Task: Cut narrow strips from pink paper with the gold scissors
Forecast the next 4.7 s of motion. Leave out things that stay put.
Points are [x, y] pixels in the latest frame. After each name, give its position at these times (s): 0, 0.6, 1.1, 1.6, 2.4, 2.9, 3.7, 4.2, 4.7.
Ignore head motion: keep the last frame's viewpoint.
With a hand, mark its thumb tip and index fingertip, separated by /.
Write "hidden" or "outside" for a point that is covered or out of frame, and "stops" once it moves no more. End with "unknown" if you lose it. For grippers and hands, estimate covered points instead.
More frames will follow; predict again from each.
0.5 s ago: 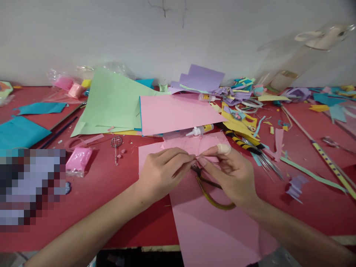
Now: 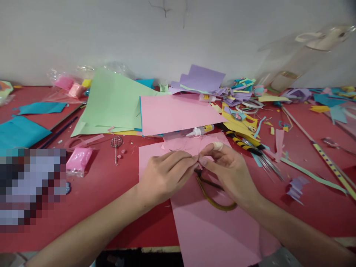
long narrow pink paper strip: [199, 159] [200, 164] [199, 164] [197, 162] [203, 159] [205, 158] [207, 159] [206, 163] [209, 173]
left hand: [192, 164]/[195, 162] [199, 168]/[201, 163] [198, 168]/[198, 166] [193, 165]/[196, 164] [190, 165]/[192, 163] [193, 165]/[192, 163] [192, 164]/[193, 164] [193, 164]/[193, 164] [198, 172]/[198, 170]
right hand: [200, 159]/[204, 155] [201, 160]/[207, 159] [201, 163]/[207, 161] [201, 160]/[204, 160] [201, 163]/[202, 161] [200, 160]/[206, 156] [201, 161]/[206, 159] [210, 154]/[208, 149] [204, 168]/[204, 157]

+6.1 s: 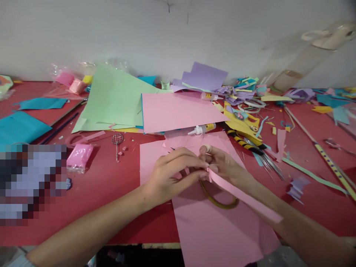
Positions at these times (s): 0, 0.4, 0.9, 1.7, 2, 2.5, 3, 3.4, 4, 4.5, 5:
long narrow pink paper strip: [243, 196] [235, 177] [234, 152] [244, 159] [235, 156] [253, 165] [255, 170] [253, 166] [255, 170] [254, 179] [251, 179]
left hand: [206, 174]/[208, 169] [196, 164]/[199, 164] [195, 162]/[197, 158] [194, 158]/[196, 157] [193, 158]/[196, 156] [197, 161]/[198, 159] [200, 160]/[197, 159] [197, 158]/[198, 156] stops
right hand: [209, 168]/[204, 157] [200, 161]/[202, 158] [201, 163]/[201, 156] [204, 157]/[204, 156] [204, 157]/[205, 155] [202, 155]/[201, 161] [202, 155]/[201, 164] [203, 154]/[201, 160] [204, 153]/[202, 162] [199, 157]/[201, 162] [202, 158]/[202, 159]

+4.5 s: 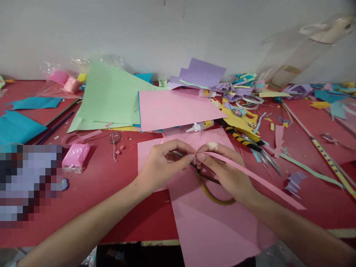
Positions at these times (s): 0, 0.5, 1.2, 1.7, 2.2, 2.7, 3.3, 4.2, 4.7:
long narrow pink paper strip: [251, 175] [249, 175] [254, 175] [256, 181] [254, 185] [256, 187] [254, 178] [262, 166] [247, 198]
left hand: [194, 156]/[196, 155] [195, 155]/[195, 154] [198, 157]/[195, 155] [197, 156]/[195, 154] [198, 156]/[194, 153] [200, 161]/[196, 157] [200, 172]/[195, 165] stops
right hand: [197, 154]/[199, 159] [200, 155]/[200, 156] [199, 157]/[200, 159] [201, 158]/[201, 158] [202, 157]/[202, 156] [203, 162]/[203, 161] [202, 165]/[203, 167] [201, 163]/[198, 164] [200, 169]/[198, 164]

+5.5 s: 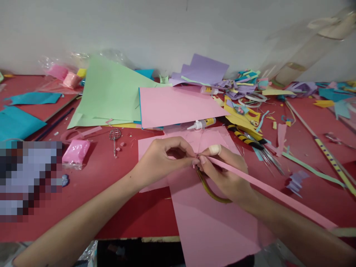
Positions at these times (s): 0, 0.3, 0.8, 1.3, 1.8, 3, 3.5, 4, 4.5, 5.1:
long narrow pink paper strip: [266, 188] [264, 184] [258, 188] [257, 187] [258, 189] [229, 189] [229, 200] [234, 202] [243, 204] [266, 201]

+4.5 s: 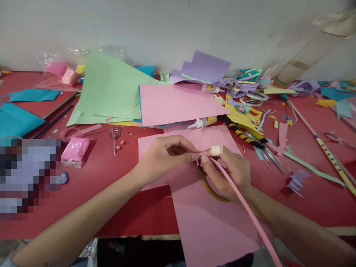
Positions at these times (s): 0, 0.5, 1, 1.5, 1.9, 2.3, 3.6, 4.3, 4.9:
long narrow pink paper strip: [245, 203] [268, 200] [275, 193] [275, 192] [260, 197] [273, 174] [229, 194] [231, 204] [257, 205]

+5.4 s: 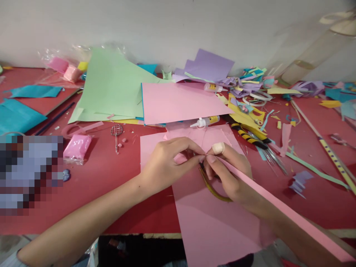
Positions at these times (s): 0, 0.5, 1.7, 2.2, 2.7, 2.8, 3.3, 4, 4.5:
long narrow pink paper strip: [278, 205] [272, 188] [273, 201] [267, 200] [267, 196] [267, 196] [267, 197] [266, 193] [272, 187]
left hand: [202, 157]/[204, 157] [201, 156]/[204, 157] [207, 156]/[204, 153] [208, 155]/[203, 154] [206, 157]/[203, 152] [206, 156]/[204, 153] [208, 160]/[204, 155] stops
right hand: [208, 157]/[211, 167] [206, 153]/[211, 166] [207, 153]/[207, 163] [207, 154]/[206, 162] [208, 154]/[206, 162] [209, 155]/[206, 161] [207, 158]/[207, 165] stops

